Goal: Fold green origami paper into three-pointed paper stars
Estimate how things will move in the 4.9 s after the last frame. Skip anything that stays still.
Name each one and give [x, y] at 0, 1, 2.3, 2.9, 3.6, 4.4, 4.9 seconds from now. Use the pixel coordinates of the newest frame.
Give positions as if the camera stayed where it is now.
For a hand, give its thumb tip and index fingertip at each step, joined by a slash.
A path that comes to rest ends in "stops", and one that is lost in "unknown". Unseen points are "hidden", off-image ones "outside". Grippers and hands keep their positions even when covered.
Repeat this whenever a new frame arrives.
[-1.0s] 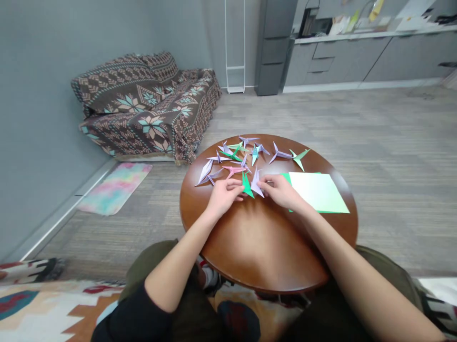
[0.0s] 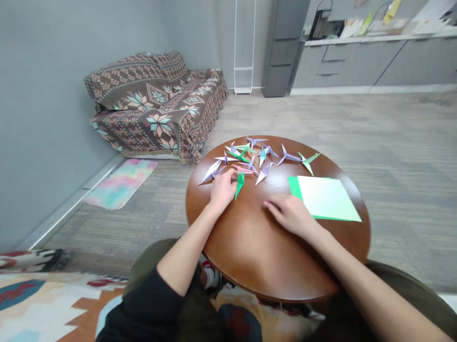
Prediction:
bright green paper crane: [240, 183] [241, 184] [241, 184] [242, 180] [257, 194] [256, 196] [253, 197]
purple paper crane with spread wings: [288, 157] [288, 157] [288, 157] [288, 157] [288, 157] [289, 156] [272, 182]
pale green origami sheet: [326, 198] [319, 196] [313, 201] stops
bright green origami sheets: [295, 187] [342, 201] [337, 203] stops
left hand: [237, 183]/[241, 178] [286, 227]/[287, 218] [279, 229]/[283, 222] [241, 187]/[244, 170] [253, 188]/[251, 193] [256, 189]/[253, 193] [258, 189]/[258, 187]
right hand: [268, 202]/[266, 207] [296, 193]/[297, 195] [282, 192]/[293, 189] [284, 191]/[285, 189] [281, 175]/[277, 168] [294, 167]/[287, 166] [276, 184]/[276, 185]

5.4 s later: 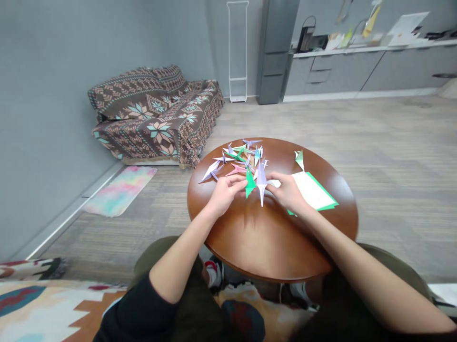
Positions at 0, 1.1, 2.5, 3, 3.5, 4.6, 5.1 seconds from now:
bright green paper crane: [250, 183] [246, 188] [228, 173] stops
purple paper crane with spread wings: [261, 180] [286, 146] [279, 158] stops
pale green origami sheet: [305, 192] [305, 192] [305, 192] [303, 189] [308, 190] [318, 191] [270, 192]
bright green origami sheets: [324, 192] [324, 192] [324, 192] [324, 192] [305, 204] [303, 200] [310, 194]
left hand: [252, 183]/[251, 186] [246, 188]/[245, 188] [241, 199]/[245, 195] [255, 203]/[260, 204] [259, 209]/[264, 211] [280, 191]/[281, 187] [237, 173]/[246, 180]
right hand: [264, 184]/[260, 185] [289, 156]/[285, 155] [284, 190]/[292, 191] [280, 185]/[287, 184] [293, 187]/[294, 182] [298, 184]/[297, 187] [284, 183]/[279, 181]

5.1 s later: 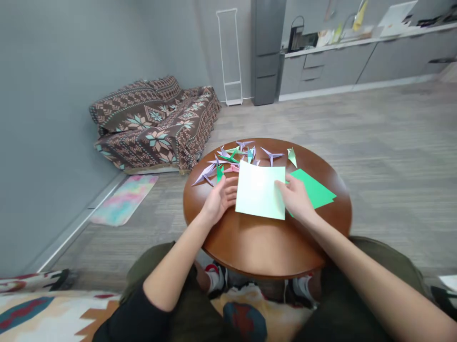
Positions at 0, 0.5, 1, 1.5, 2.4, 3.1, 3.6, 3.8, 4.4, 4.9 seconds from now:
pale green origami sheet: [261, 191] [262, 198] [254, 210] [255, 207] [254, 202] [255, 202] [259, 207] [264, 213] stops
left hand: [228, 175]/[239, 180] [247, 208]/[249, 199] [236, 190]/[242, 187] [249, 207]/[249, 197] [246, 207]/[251, 192] [247, 209]/[251, 188] [255, 219]/[255, 201] [257, 224]/[259, 205] [257, 222]/[256, 202] [258, 222]/[257, 202]
right hand: [275, 182]/[271, 180] [266, 193]/[268, 187] [263, 210]/[256, 191] [263, 219]/[249, 203] [254, 220]/[252, 203] [258, 220]/[254, 200] [260, 221]/[255, 205] stops

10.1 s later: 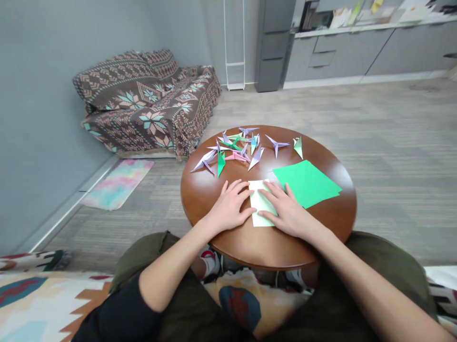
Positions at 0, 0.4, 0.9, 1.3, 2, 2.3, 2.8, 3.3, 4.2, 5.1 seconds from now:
left hand: [255, 210]/[256, 194] [255, 211]/[256, 191] [255, 212]/[255, 190] [255, 212]/[254, 190] [256, 211]/[254, 189] [255, 211]/[254, 189] [257, 212]/[255, 190] [257, 210]/[255, 191] [257, 206]/[256, 191] [273, 197]/[273, 190]

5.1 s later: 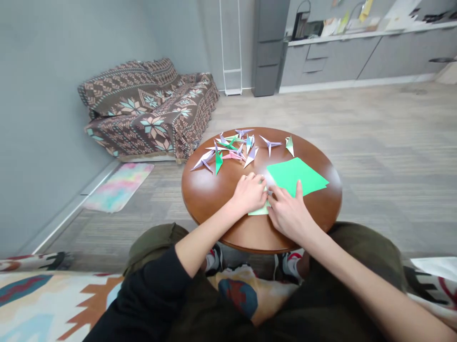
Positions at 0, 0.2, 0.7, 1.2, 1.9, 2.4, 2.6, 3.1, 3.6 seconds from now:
pale green origami sheet: [259, 197] [260, 198] [256, 204] [255, 204] [251, 203] [251, 204] [249, 203] [247, 185] [258, 196]
left hand: [265, 191]/[266, 185] [267, 193]/[265, 183] [266, 208]/[264, 191] [267, 211]/[262, 193] [259, 192]/[253, 189] [260, 197]/[252, 184] [260, 193]/[252, 183] [245, 177]/[240, 173] [252, 186]/[252, 195]
right hand: [271, 204]/[266, 201] [273, 215]/[268, 213] [274, 195]/[278, 197] [266, 185]/[267, 188] [267, 170]/[269, 172] [270, 168]/[270, 170] [267, 172]/[265, 173] [254, 176]/[257, 171] [253, 180]/[254, 188]

